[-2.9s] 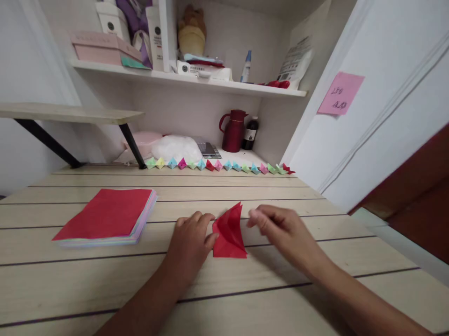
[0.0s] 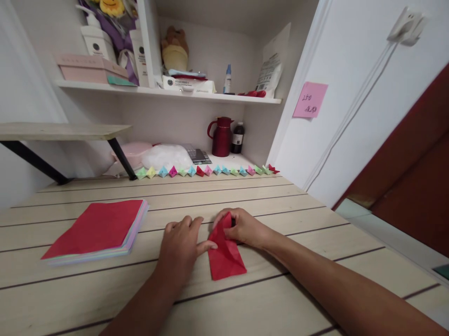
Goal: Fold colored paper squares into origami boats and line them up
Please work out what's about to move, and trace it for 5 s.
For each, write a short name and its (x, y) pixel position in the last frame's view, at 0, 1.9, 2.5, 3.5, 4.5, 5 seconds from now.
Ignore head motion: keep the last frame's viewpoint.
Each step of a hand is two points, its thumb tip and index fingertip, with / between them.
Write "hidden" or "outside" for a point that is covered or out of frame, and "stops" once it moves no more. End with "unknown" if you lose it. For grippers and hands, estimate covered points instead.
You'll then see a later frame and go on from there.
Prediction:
red folded origami paper: (225, 249) (218, 236) (220, 237) (217, 241) (214, 216) (208, 214)
left hand: (212, 245)/(202, 222) (202, 234)/(206, 243) (202, 237)/(205, 246) (198, 243)/(212, 226) (190, 211)/(191, 206) (201, 216)/(192, 207)

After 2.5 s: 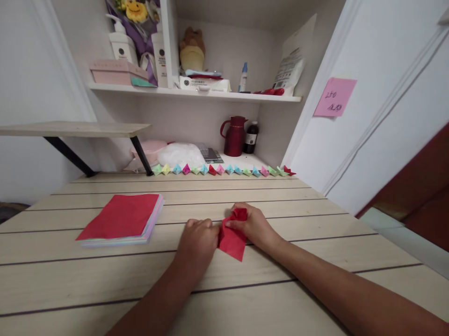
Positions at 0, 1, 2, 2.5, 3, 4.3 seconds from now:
red folded origami paper: (233, 235) (230, 239) (229, 213) (223, 211) (222, 223) (226, 225)
left hand: (215, 233)/(218, 242) (211, 239)/(225, 224) (205, 207)/(205, 202) (216, 213)/(206, 204) (216, 216)/(218, 217) (220, 215)/(219, 214)
right hand: (227, 224)/(233, 222) (245, 233)/(233, 230) (240, 210)/(241, 215) (234, 208)/(239, 215) (229, 218)/(232, 219) (231, 210)/(233, 213)

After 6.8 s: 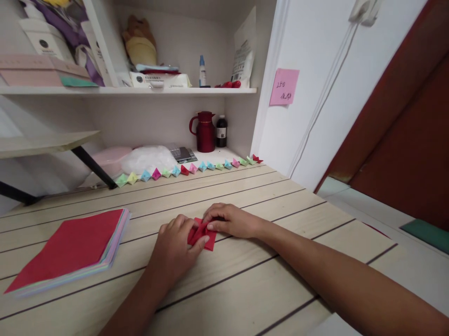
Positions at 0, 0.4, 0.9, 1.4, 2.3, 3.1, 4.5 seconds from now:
red folded origami paper: (203, 234) (203, 233) (202, 233) (207, 235) (213, 229) (214, 228) (206, 229)
left hand: (203, 238)/(199, 231) (197, 229)/(197, 230) (192, 228)/(192, 234) (188, 232)/(187, 238) (197, 240)/(208, 232) (197, 237)/(207, 228) (178, 236)/(199, 223)
right hand: (207, 229)/(204, 229) (208, 237)/(203, 227) (207, 225)/(205, 225) (206, 223)/(208, 221) (214, 217)/(210, 212) (215, 225)/(214, 217) (212, 226)/(214, 223)

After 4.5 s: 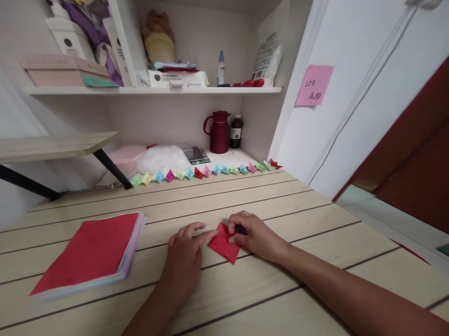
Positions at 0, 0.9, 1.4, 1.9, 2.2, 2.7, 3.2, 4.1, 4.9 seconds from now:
left hand: (195, 247)/(216, 234) (196, 250)/(218, 238) (202, 250)/(215, 228) (200, 255)/(220, 238) (200, 254)/(221, 237) (205, 257)/(226, 242) (204, 258)/(229, 239) (202, 257)/(229, 239) (206, 254)/(230, 244)
right hand: (230, 239)/(234, 237) (227, 231)/(234, 232) (227, 227)/(232, 230) (224, 226)/(233, 232) (227, 227)/(229, 221) (230, 231)/(227, 230) (229, 231)/(227, 229) (239, 231)/(227, 214) (226, 234)/(226, 228)

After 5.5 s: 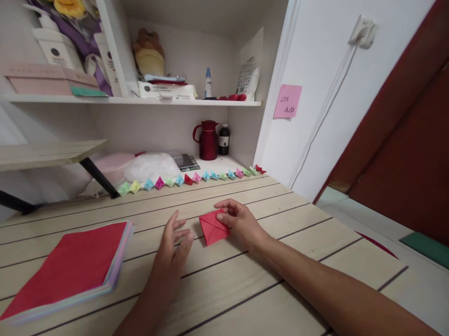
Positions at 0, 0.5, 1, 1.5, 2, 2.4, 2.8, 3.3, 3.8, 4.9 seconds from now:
red folded origami paper: (214, 227) (201, 233) (198, 232) (206, 237) (206, 240) (204, 239) (203, 240) (203, 241) (209, 237) (202, 236)
left hand: (189, 234)/(181, 213) (192, 235)/(190, 239) (200, 238)/(197, 233) (195, 242)/(200, 248) (197, 252)/(200, 255) (194, 243)/(191, 253) (194, 244)/(191, 251) (193, 243)/(189, 245) (206, 267)/(210, 240) (197, 248)/(206, 233)
right hand: (216, 216)/(216, 210) (209, 230)/(209, 219) (207, 240)/(211, 236) (212, 239)/(205, 222) (217, 246)/(216, 245) (213, 239)/(216, 241) (212, 239)/(218, 240) (213, 238)/(205, 239) (218, 243)/(206, 236) (210, 241)/(204, 223)

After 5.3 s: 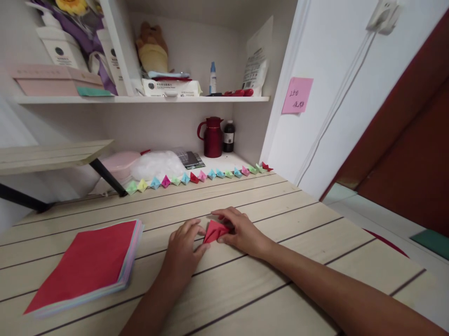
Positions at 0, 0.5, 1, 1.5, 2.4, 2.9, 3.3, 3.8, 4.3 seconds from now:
red folded origami paper: (215, 231) (213, 240) (211, 237) (217, 252) (203, 221) (205, 221) (209, 226) (208, 229) (209, 230)
left hand: (202, 244)/(205, 238) (202, 244)/(207, 228) (203, 243)/(208, 231) (205, 244)/(212, 233) (199, 226)/(201, 224) (205, 229)/(205, 232) (204, 226)/(210, 227) (207, 230)/(210, 224) (205, 230)/(212, 223)
right hand: (220, 240)/(213, 219) (220, 231)/(218, 226) (219, 260)/(212, 215) (219, 251)/(216, 240) (208, 218)/(213, 220) (207, 221)/(211, 222) (212, 220)/(213, 229) (213, 223)/(213, 231) (212, 225)/(214, 234)

